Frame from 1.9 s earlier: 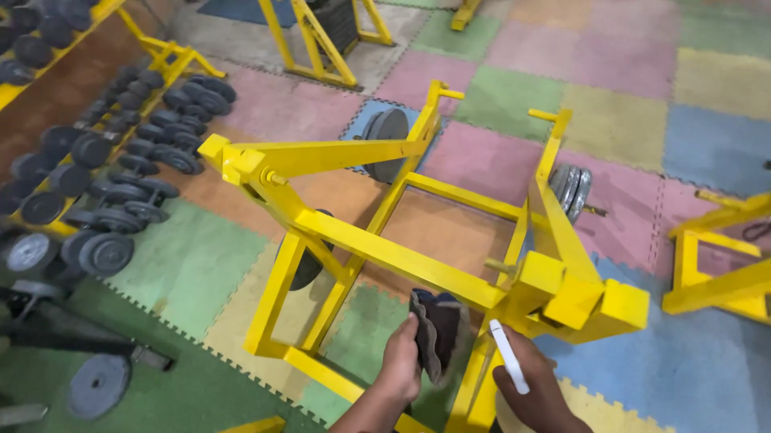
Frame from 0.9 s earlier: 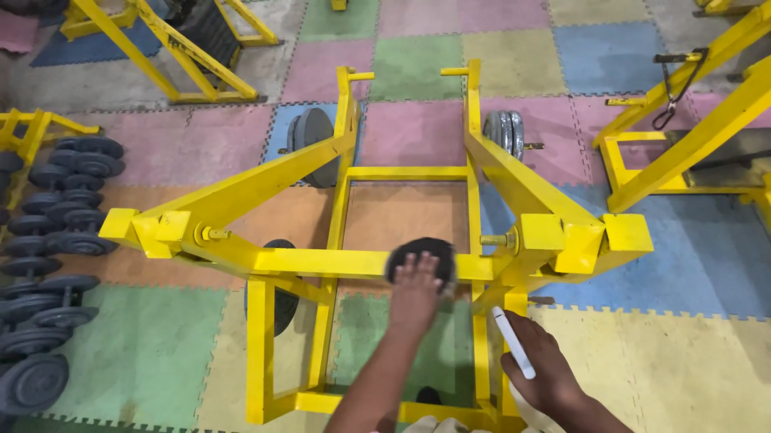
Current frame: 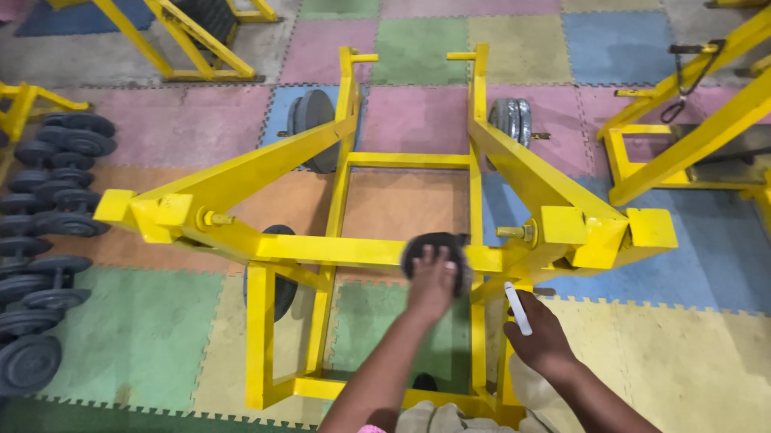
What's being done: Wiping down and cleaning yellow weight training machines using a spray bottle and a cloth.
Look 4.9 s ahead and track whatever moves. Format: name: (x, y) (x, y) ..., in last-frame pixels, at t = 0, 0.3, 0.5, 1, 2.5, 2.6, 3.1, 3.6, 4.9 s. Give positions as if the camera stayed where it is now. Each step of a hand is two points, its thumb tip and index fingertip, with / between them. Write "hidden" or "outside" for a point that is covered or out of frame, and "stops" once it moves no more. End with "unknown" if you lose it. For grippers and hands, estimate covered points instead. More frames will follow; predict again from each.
dark cleaning cloth: (435, 260) (478, 265) (482, 261) (472, 255) (404, 253) (382, 251) (322, 259) (380, 251) (466, 249)
white spray bottle: (523, 330) (529, 339) (529, 343) (525, 350) (503, 358) (497, 357) (472, 349) (491, 347) (538, 332)
left hand: (450, 264)/(441, 247) (499, 285)/(493, 260) (502, 292)/(493, 256) (486, 289)/(485, 258) (427, 278)/(418, 248) (405, 273)/(393, 244) (349, 272)/(331, 249) (407, 273)/(394, 246) (488, 258)/(478, 233)
right hand: (508, 325)/(510, 294) (515, 334)/(519, 296) (516, 337)/(518, 300) (511, 350)/(511, 312) (488, 357)/(488, 315) (481, 355)/(478, 315) (457, 349)/(453, 307) (476, 343)/(476, 303) (524, 330)/(517, 291)

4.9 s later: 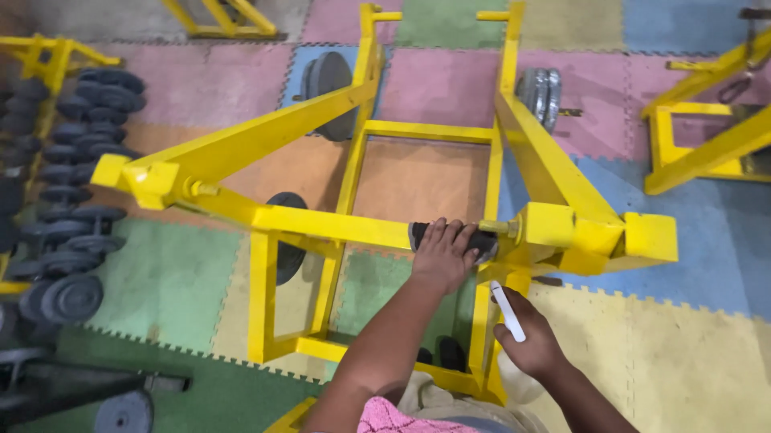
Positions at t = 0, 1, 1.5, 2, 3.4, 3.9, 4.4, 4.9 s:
dark cleaning cloth: (453, 239) (318, 231) (282, 225) (308, 294) (261, 251) (277, 246) (366, 244) (303, 237)
white spray bottle: (514, 332) (417, 327) (375, 328) (363, 331) (296, 320) (318, 318) (369, 312) (398, 317)
left hand: (474, 251)/(468, 222) (337, 243)/(328, 214) (300, 244)/(279, 222) (284, 286)/(307, 277) (235, 228)/(255, 219) (258, 227)/(269, 218) (352, 239)/(374, 233) (295, 225)/(302, 222)
right hand: (500, 328)/(499, 288) (403, 326)/(406, 288) (360, 327)/(368, 287) (353, 335)/(351, 289) (290, 321)/(284, 286) (313, 317)/(310, 280) (364, 310)/(362, 271) (389, 318)/(393, 279)

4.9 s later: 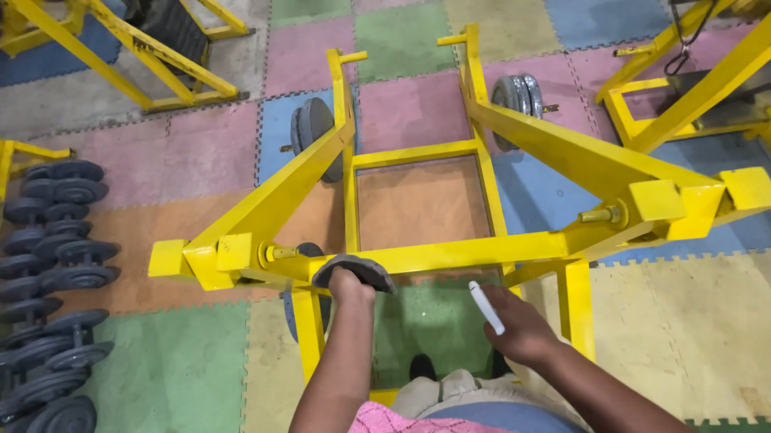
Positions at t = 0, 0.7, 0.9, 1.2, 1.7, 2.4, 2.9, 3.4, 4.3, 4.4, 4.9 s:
dark cleaning cloth: (354, 271) (461, 262) (500, 259) (510, 259) (450, 259) (357, 295) (327, 317) (358, 276) (350, 263) (370, 263) (489, 259)
white spray bottle: (496, 324) (569, 316) (584, 322) (590, 323) (541, 313) (453, 342) (403, 357) (434, 345) (486, 326) (495, 325) (543, 317)
left hand: (343, 260)/(352, 256) (444, 256)/(462, 251) (479, 251)/(500, 252) (491, 251)/(509, 246) (427, 253)/(441, 245) (341, 294)/(349, 286) (318, 321)/(326, 308) (386, 300)/(365, 270) (381, 274)/(365, 250) (400, 278)/(386, 251) (512, 301)/(515, 263)
right hand: (488, 327)/(478, 288) (559, 318)/(560, 281) (574, 322)/(579, 283) (580, 324)/(582, 284) (535, 317)/(520, 280) (447, 342)/(421, 315) (395, 355)/(373, 330) (426, 342)/(407, 305) (479, 323)/(464, 284) (488, 320)/(475, 281) (533, 318)/(535, 278)

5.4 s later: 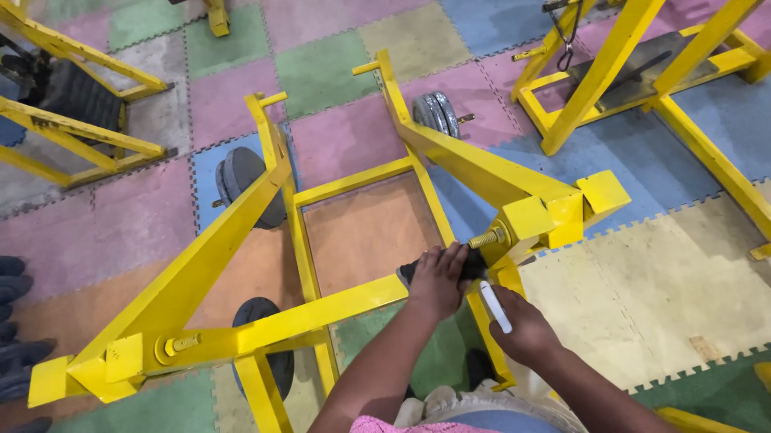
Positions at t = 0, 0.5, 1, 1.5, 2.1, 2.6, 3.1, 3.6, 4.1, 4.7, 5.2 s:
dark cleaning cloth: (443, 266) (414, 265) (317, 295) (326, 311) (318, 301) (361, 295) (374, 291) (280, 351) outside (151, 409) (157, 385)
white spray bottle: (502, 321) (490, 321) (446, 329) (438, 335) (440, 336) (445, 336) (439, 342) (418, 367) outside outside outside
left hand: (467, 284)/(461, 245) (439, 272)/(423, 257) (349, 294)/(328, 280) (362, 332)/(339, 302) (345, 300)/(326, 275) (394, 320)/(377, 286) (405, 320)/(391, 283) (304, 356)/(288, 345) outside (213, 409)/(152, 395) (206, 362)/(176, 341)
right hand: (493, 324)/(491, 285) (482, 324)/(476, 286) (438, 333)/(420, 296) (430, 337)/(413, 302) (432, 340)/(413, 308) (437, 338)/(422, 300) (430, 344)/(414, 308) (409, 369)/(380, 338) outside outside/(255, 423) outside/(262, 416)

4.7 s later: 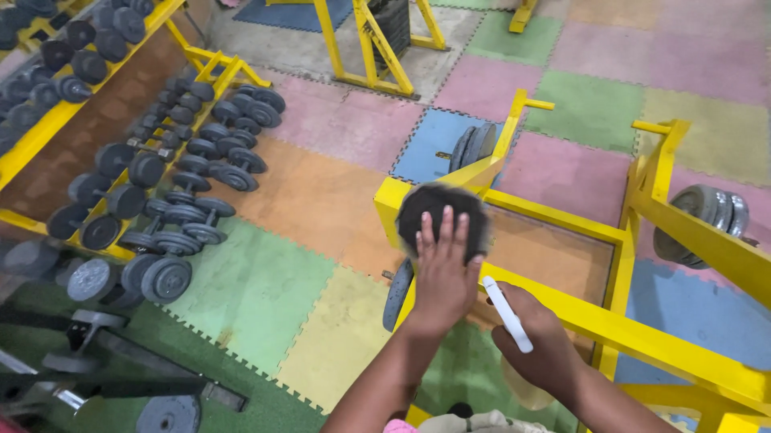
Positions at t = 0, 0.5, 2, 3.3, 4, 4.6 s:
dark cleaning cloth: (442, 221) (433, 215) (435, 210) (433, 221) (367, 200) (347, 227)
white spray bottle: (516, 334) (504, 338) (553, 348) (489, 302) (441, 268) (452, 278)
left hand: (473, 253)/(452, 213) (478, 223)/(463, 197) (452, 229)/(451, 192) (441, 250)/(449, 211) (387, 228)/(378, 187) (333, 208)/(356, 209)
right hand: (501, 330)/(493, 285) (487, 334)/(485, 288) (535, 344)/(525, 298) (475, 300)/(471, 257) (433, 266)/(439, 223) (439, 279)/(440, 234)

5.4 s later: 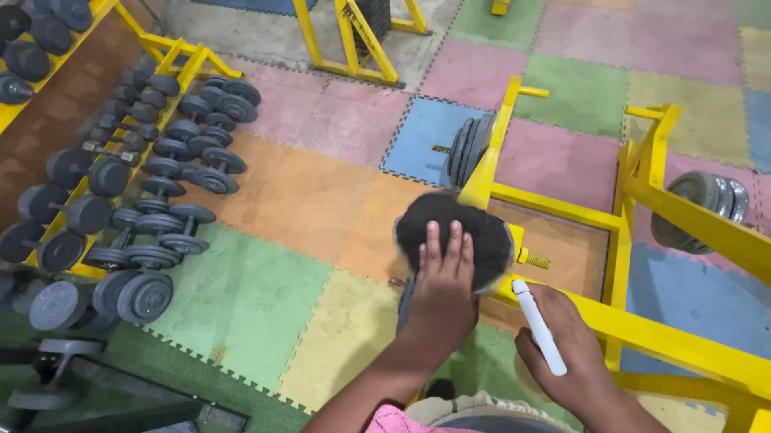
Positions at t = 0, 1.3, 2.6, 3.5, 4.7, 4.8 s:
dark cleaning cloth: (454, 239) (514, 268) (493, 263) (497, 293) (446, 273) (461, 279)
white spray bottle: (545, 339) (435, 306) (433, 330) (432, 326) (444, 336) (451, 340)
left hand: (470, 284)/(463, 234) (450, 349)/(434, 272) (448, 347)/(430, 287) (442, 338)/(425, 302) (452, 352)/(441, 303) (460, 361)/(450, 308)
right hand: (524, 338)/(524, 288) (550, 299)/(548, 261) (506, 298)/(483, 273) (510, 326)/(497, 305) (482, 311)/(466, 285) (495, 319)/(482, 295)

